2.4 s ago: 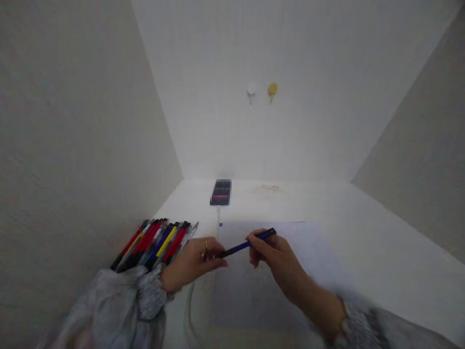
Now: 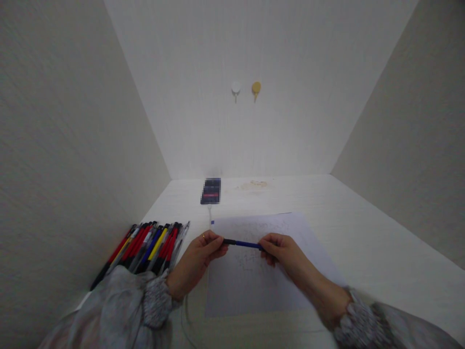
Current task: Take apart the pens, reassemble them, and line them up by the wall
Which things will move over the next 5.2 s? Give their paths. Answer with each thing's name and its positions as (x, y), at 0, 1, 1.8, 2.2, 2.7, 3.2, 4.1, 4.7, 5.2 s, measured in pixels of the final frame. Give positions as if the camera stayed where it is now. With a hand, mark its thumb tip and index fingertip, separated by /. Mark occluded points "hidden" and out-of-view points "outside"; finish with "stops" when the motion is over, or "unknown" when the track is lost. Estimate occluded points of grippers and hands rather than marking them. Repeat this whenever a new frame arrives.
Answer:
blue pen barrel: (255, 246) (260, 242) (262, 239) (279, 236) (295, 235) (303, 230) (303, 245) stops
black pen grip section: (226, 241) (229, 243) (227, 240) (223, 239) (224, 240) (224, 238) (226, 242) (225, 241) (230, 263)
thin pen ink refill: hidden hidden (238, 240) (238, 240) (243, 242) (242, 239) (247, 246) (258, 248) (258, 247)
left hand: (223, 239)/(221, 242) (225, 242)/(221, 244) (220, 236)/(220, 241) (218, 234)/(217, 241) (219, 236)/(217, 242) (219, 235)/(218, 237) (221, 238)/(220, 240) (221, 237)/(219, 239) (231, 252)/(225, 245)
right hand: (260, 241)/(261, 249) (264, 236)/(266, 244) (267, 244)/(268, 240) (285, 240)/(284, 235) (302, 240)/(296, 237) (307, 231)/(301, 229) (260, 237)/(256, 236) (258, 247)/(255, 251) (260, 248)/(256, 248)

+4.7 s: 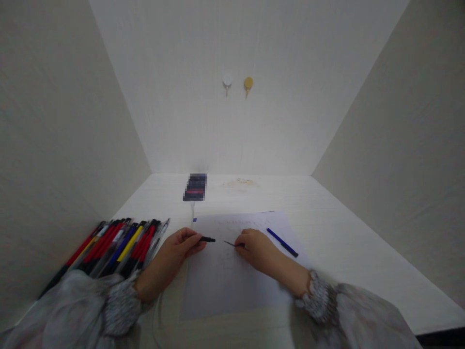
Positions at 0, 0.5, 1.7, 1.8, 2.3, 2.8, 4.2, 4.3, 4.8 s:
black pen grip section: (206, 239) (210, 262) (216, 251) stops
thin pen ink refill: (240, 246) (240, 245) (254, 244) (254, 244) (258, 248) (262, 251) stops
small metal pen spring: (227, 242) (233, 238) (234, 257) stops
left hand: (202, 235)/(199, 237) (211, 251)/(206, 244) (211, 269)/(223, 268) (210, 268)/(221, 269) (209, 266)/(219, 266) (208, 267)/(217, 268) stops
right hand: (240, 246)/(236, 250) (242, 247)/(238, 246) (253, 241)/(254, 244) (244, 242)/(244, 242) (235, 248)/(232, 245) (258, 226)/(255, 228) (288, 236)/(288, 240) (287, 241)/(287, 243) (291, 248)/(293, 251)

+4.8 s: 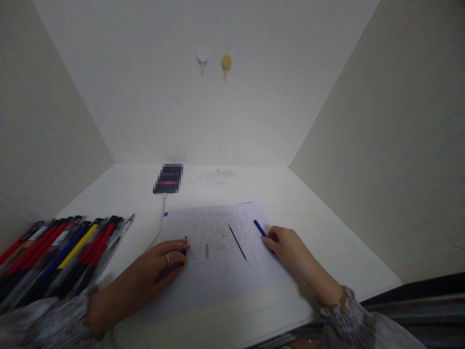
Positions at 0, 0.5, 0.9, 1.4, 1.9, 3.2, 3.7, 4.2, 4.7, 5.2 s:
black pen grip section: (185, 248) (177, 268) stops
thin pen ink refill: (238, 242) (238, 242) (238, 242) (238, 242) (232, 240) (204, 237) (198, 251) (200, 253) (213, 246) (211, 252)
small metal pen spring: (207, 250) (207, 250) (207, 250) (207, 250) (207, 250) (190, 243) (183, 233) (185, 235) (198, 246) (200, 247)
left hand: (177, 266)/(186, 264) (171, 254)/(176, 250) (168, 239)/(170, 237) (179, 250)/(176, 251) (201, 256)/(200, 257) (188, 235)/(188, 243) (176, 224)/(178, 230) (181, 226)/(181, 232) (195, 245)/(194, 248) (195, 248)/(194, 246)
right hand: (265, 237)/(267, 239) (295, 224)/(294, 232) (292, 215)/(288, 224) (242, 230)/(241, 233) (236, 247)/(234, 242) (195, 253)/(193, 247) (200, 260)/(205, 282) (203, 262)/(203, 280) (211, 249)/(211, 257) (208, 254)/(210, 267)

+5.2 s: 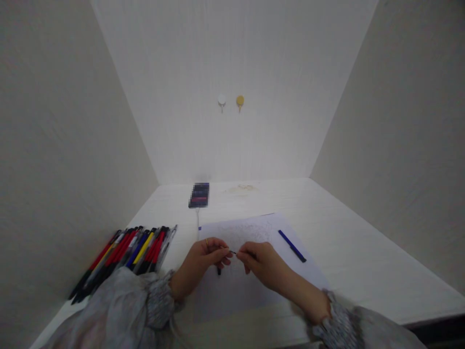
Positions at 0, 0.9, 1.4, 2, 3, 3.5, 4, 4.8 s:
black pen grip section: (219, 266) (219, 255) (217, 234) (223, 245) (216, 239) (213, 237) (207, 239) (210, 244)
thin pen ink refill: (241, 255) (242, 251) (237, 255) (232, 250) (227, 247) (225, 245) stops
small metal pen spring: (232, 251) (234, 242) (228, 247) hidden hidden hidden hidden hidden
left hand: (228, 250)/(227, 249) (222, 250)/(218, 257) (216, 232)/(218, 236) (224, 244)/(221, 243) (221, 240)/(218, 239) (220, 239)/(217, 238) (221, 242)/(217, 240) (225, 247)/(226, 243)
right hand: (239, 255)/(242, 267) (241, 254)/(242, 260) (240, 258)/(240, 266) (235, 253)/(233, 259) (266, 237)/(264, 240) (276, 245)/(276, 245) unknown

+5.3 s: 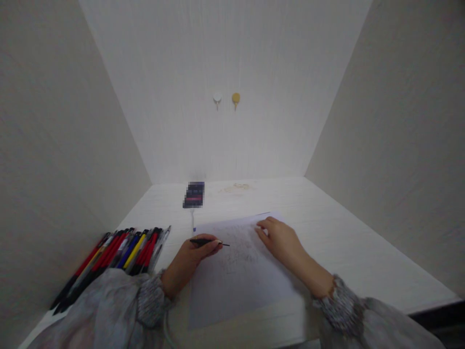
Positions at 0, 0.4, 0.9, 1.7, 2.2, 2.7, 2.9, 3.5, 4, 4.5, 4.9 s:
blue pen barrel: (283, 239) (281, 238) (240, 245) (235, 248) (238, 238) (240, 239) (238, 239) (226, 246) (226, 246) (229, 238) (229, 241)
black pen grip section: (201, 242) (201, 242) (201, 242) (203, 245) (198, 238) (193, 235) (197, 236) (203, 238) (204, 239) (201, 232) (202, 231)
thin pen ink refill: (217, 244) (217, 244) (218, 245) (218, 247) (215, 240) (212, 235) (214, 237) hidden hidden hidden hidden
left hand: (217, 242)/(219, 240) (217, 243)/(218, 241) (218, 244)/(218, 240) (221, 248)/(221, 244) (214, 239)/(215, 236) (205, 232)/(210, 231) (204, 230)/(214, 233) (211, 235)/(211, 238) (213, 239)/(209, 240) (205, 230)/(201, 231) (206, 232)/(203, 230)
right hand: (258, 230)/(256, 229) (279, 235)/(280, 237) (238, 249)/(236, 252) (231, 252)/(230, 253) (236, 241)/(236, 241) (237, 241)/(236, 241) (235, 242)/(233, 241) (226, 247)/(223, 248) (227, 244)/(225, 252) (238, 242)/(236, 236) (237, 236)/(234, 236)

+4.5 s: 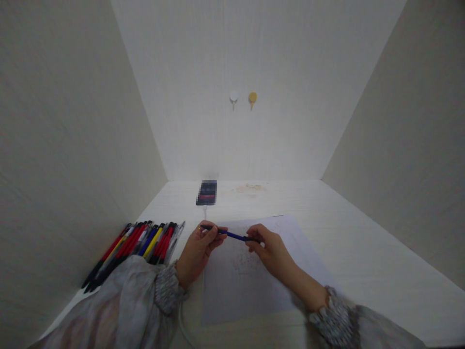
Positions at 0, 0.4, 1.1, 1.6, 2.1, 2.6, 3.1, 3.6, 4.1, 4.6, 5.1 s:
blue pen barrel: (245, 238) (245, 241) (246, 235) (248, 232) (248, 234) (249, 234) (250, 231) (308, 218) (319, 217) (314, 211) (318, 211)
black pen grip section: (214, 230) (215, 229) (215, 229) (216, 231) (217, 234) (217, 234) (218, 235) (289, 237) (296, 230) (292, 225) (294, 227)
left hand: (218, 228)/(214, 229) (220, 230)/(217, 228) (219, 230)/(219, 227) (222, 233)/(221, 229) (225, 237)/(224, 230) (226, 238)/(225, 231) (227, 240)/(226, 232) (234, 264)/(235, 242) (233, 268)/(231, 240) stops
right hand: (250, 243)/(249, 237) (250, 237)/(247, 237) (251, 236)/(251, 240) (255, 231)/(253, 236) (257, 228)/(257, 239) (259, 226)/(259, 241) (258, 230)/(256, 230) (322, 202)/(312, 206) (333, 204)/(323, 203) (326, 199)/(318, 199) (331, 200)/(321, 200)

